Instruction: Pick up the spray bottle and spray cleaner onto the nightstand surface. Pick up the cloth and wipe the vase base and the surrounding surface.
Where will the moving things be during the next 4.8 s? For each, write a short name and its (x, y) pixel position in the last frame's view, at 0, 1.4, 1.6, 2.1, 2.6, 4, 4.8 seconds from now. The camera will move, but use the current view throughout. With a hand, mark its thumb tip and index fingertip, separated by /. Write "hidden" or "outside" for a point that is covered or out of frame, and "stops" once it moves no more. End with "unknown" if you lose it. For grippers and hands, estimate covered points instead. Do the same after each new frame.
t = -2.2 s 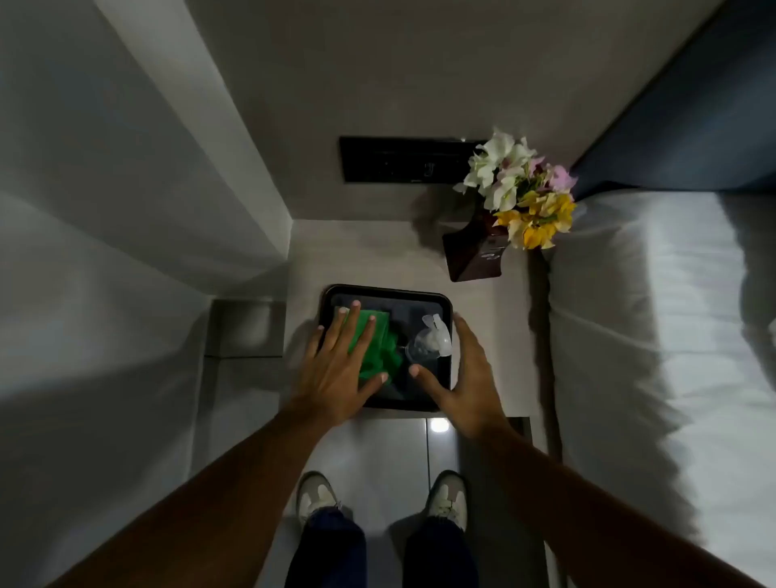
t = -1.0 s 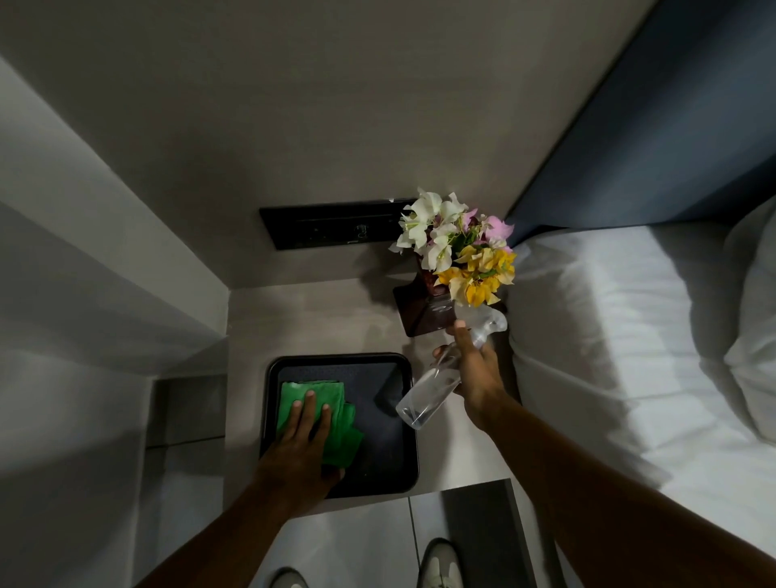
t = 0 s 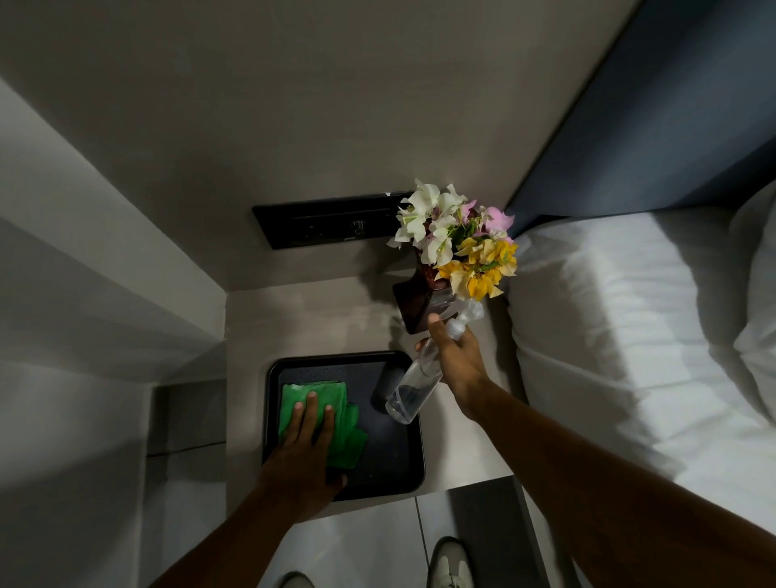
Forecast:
clear spray bottle: (429, 366) (352, 304) (356, 318) stops
green cloth: (323, 422) (323, 422) (326, 422) (323, 426) (361, 398) (479, 317) (439, 312)
left hand: (350, 471)/(328, 398) (343, 437)/(326, 400) (315, 420)/(312, 394) (300, 411)/(292, 388) (353, 384)/(351, 362) (437, 292)/(455, 246) (437, 294)/(463, 242)
right hand: (432, 315)/(429, 323) (319, 316)/(346, 288) (334, 346)/(374, 305) (335, 452)/(333, 376) (368, 425)/(358, 367) (465, 328)/(492, 310) (441, 303)/(437, 297)

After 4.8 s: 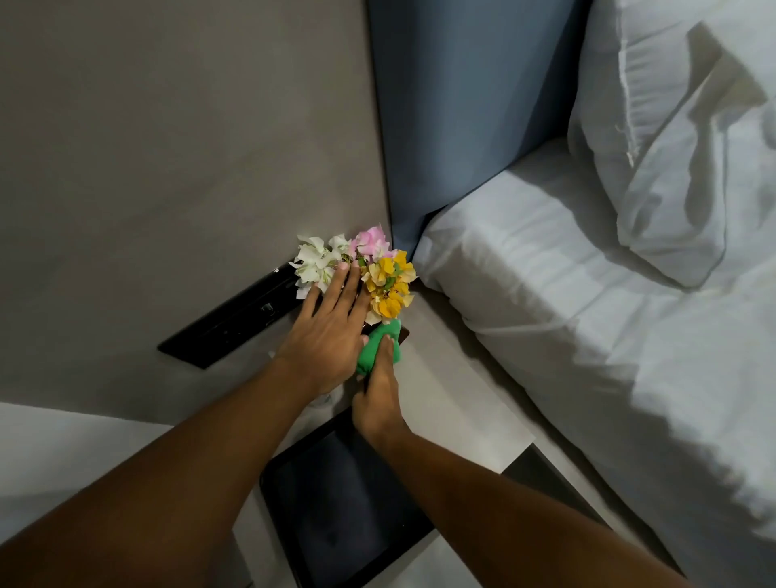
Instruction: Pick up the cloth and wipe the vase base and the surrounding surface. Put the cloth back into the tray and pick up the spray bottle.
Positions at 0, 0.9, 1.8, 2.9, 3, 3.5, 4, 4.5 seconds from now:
green cloth: (380, 344) (383, 338) (373, 336) (335, 479) (336, 489) (335, 493) (336, 495) (353, 493)
left hand: (366, 331)/(363, 276) (347, 336)/(364, 278) (345, 343)/(365, 280) (335, 349)/(364, 278) (336, 348)/(363, 279) (328, 343)/(355, 282) (311, 499)/(298, 455) (348, 528)/(326, 492)
right hand: (375, 337)/(374, 331) (369, 337)/(388, 320) (370, 336)/(385, 314) (351, 529)/(324, 504) (360, 556)/(334, 520) (340, 547)/(321, 489) (338, 516)/(322, 484) (295, 408)/(317, 359)

